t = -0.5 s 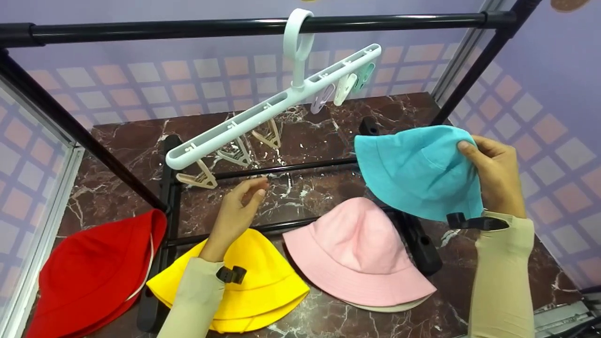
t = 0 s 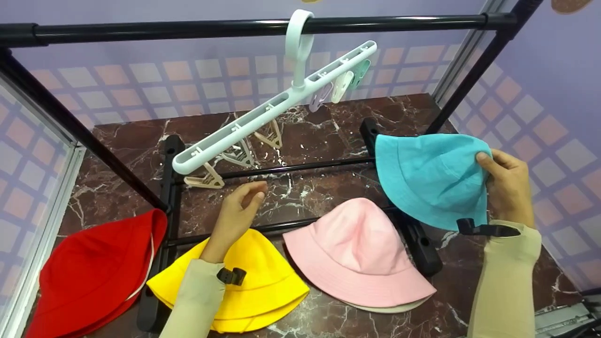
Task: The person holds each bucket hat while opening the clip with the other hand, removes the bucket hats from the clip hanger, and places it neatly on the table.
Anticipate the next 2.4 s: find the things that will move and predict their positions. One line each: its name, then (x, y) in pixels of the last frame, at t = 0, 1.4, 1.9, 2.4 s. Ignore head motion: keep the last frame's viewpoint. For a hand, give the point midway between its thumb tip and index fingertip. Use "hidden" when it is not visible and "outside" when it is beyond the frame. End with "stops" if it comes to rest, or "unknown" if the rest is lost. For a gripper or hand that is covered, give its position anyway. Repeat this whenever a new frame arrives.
turquoise bucket hat: (436, 178) (454, 194) (450, 198) (446, 202)
right hand: (470, 150) (489, 169) unknown

